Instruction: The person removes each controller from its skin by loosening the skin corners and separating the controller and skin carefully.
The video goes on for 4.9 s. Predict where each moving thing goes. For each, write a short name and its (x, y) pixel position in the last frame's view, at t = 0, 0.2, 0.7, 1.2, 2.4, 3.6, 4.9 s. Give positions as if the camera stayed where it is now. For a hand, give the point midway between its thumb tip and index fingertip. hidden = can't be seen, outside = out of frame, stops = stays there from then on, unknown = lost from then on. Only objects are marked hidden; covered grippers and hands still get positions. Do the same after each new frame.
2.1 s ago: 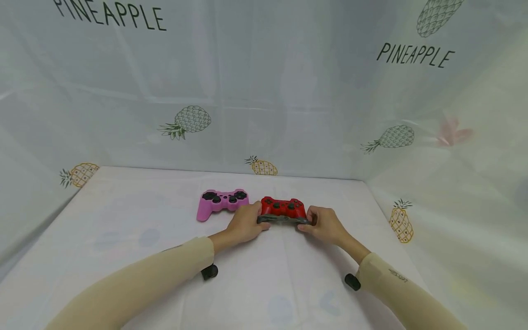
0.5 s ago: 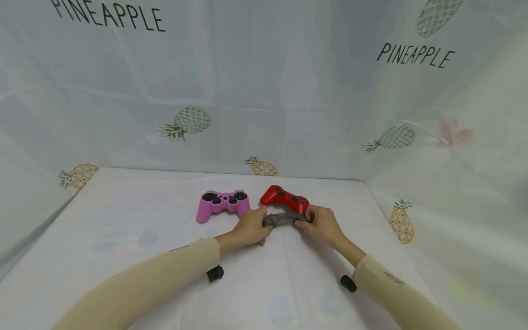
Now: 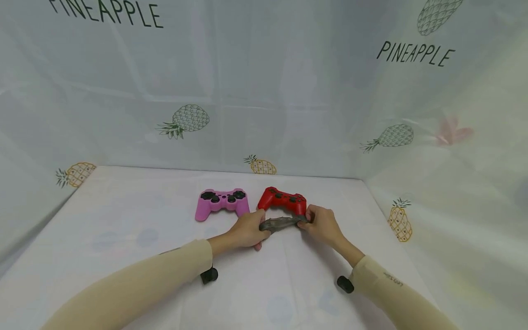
gray silicone controller skin: (281, 223) (281, 225) (283, 239) (284, 244) (278, 238) (271, 247) (267, 235)
left hand: (269, 234) (268, 236) (267, 249) (269, 254) (263, 248) (260, 246) (251, 235)
right hand: (307, 226) (307, 228) (309, 246) (304, 250) (298, 247) (286, 243) (293, 241)

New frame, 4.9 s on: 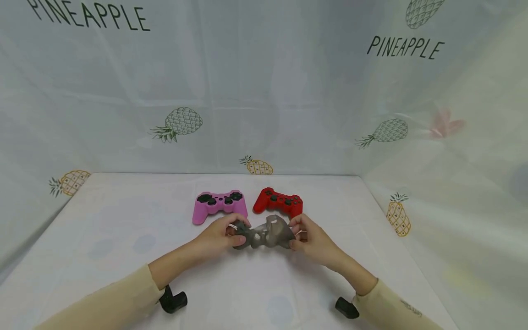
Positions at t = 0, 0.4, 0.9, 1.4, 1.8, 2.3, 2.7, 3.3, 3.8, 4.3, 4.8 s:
gray silicone controller skin: (264, 236) (267, 240) (267, 236) (264, 238) (266, 239) (265, 244) (265, 238) (269, 234) (268, 233) (278, 235) (311, 234)
left hand: (248, 236) (241, 227) (243, 233) (246, 231) (250, 241) (251, 248) (247, 241) (244, 239) (250, 233) (254, 230) (294, 244)
right hand: (291, 240) (287, 250) (290, 241) (289, 240) (290, 237) (287, 240) (289, 238) (293, 238) (295, 238) (304, 238) (336, 236)

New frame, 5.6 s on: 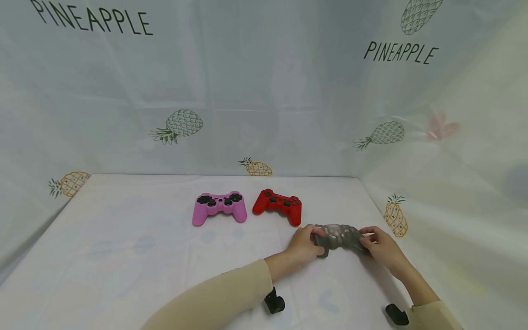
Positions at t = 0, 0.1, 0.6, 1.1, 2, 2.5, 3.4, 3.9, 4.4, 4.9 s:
black controller in pink skin: (219, 203) (219, 203) (219, 203) (219, 203) (218, 203) (218, 203) (218, 205) (219, 208) (219, 211) (229, 223)
left hand: (327, 247) (326, 248) (297, 239) (222, 199) (202, 198) (203, 200) (202, 203) (201, 207) (201, 210) (212, 223)
right hand: (365, 239) (364, 239) (353, 226) (279, 212) (234, 198) (234, 201) (236, 205) (237, 210) (240, 209) (254, 222)

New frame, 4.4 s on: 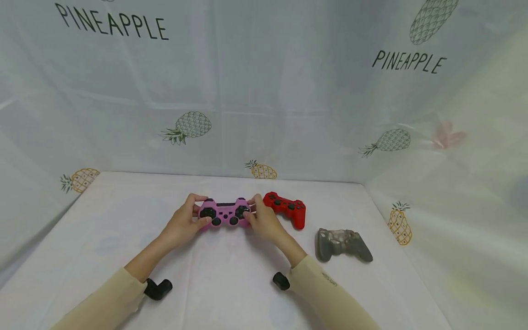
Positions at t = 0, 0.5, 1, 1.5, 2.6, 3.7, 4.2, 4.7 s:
black controller in pink skin: (225, 212) (235, 224) (247, 242) (246, 242) (245, 250) stops
left hand: (207, 210) (217, 224) (230, 241) (230, 240) (230, 250) (232, 250) (234, 255) (233, 258)
right hand: (245, 211) (258, 224) (271, 243) (271, 246) (260, 243) (261, 247) (257, 250) (264, 246)

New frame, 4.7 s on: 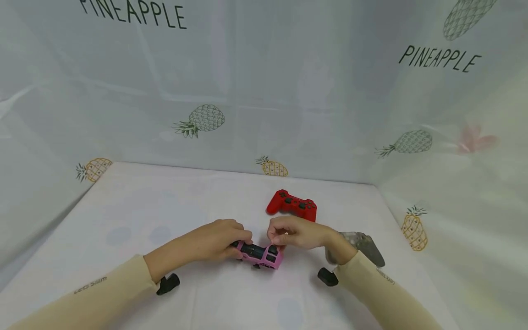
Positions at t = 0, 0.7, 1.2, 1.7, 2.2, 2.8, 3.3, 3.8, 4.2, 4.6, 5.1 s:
black controller in pink skin: (256, 254) (257, 254) (256, 253) (257, 247) (259, 244) (259, 239) stops
left hand: (243, 257) (245, 256) (244, 254) (247, 250) (251, 247) (253, 241) stops

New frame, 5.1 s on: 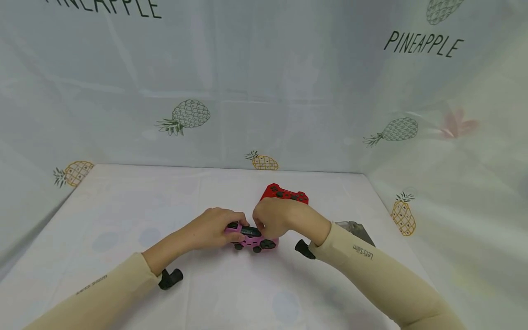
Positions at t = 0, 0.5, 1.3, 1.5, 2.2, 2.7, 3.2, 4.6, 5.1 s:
black controller in pink skin: (251, 237) (250, 238) (253, 234) (253, 234) (253, 235) (254, 236) (254, 235) (253, 240) (249, 250)
right hand: (268, 233) (267, 237) (282, 241) (282, 243) (279, 243) (284, 244) (288, 248) (259, 244) (260, 257)

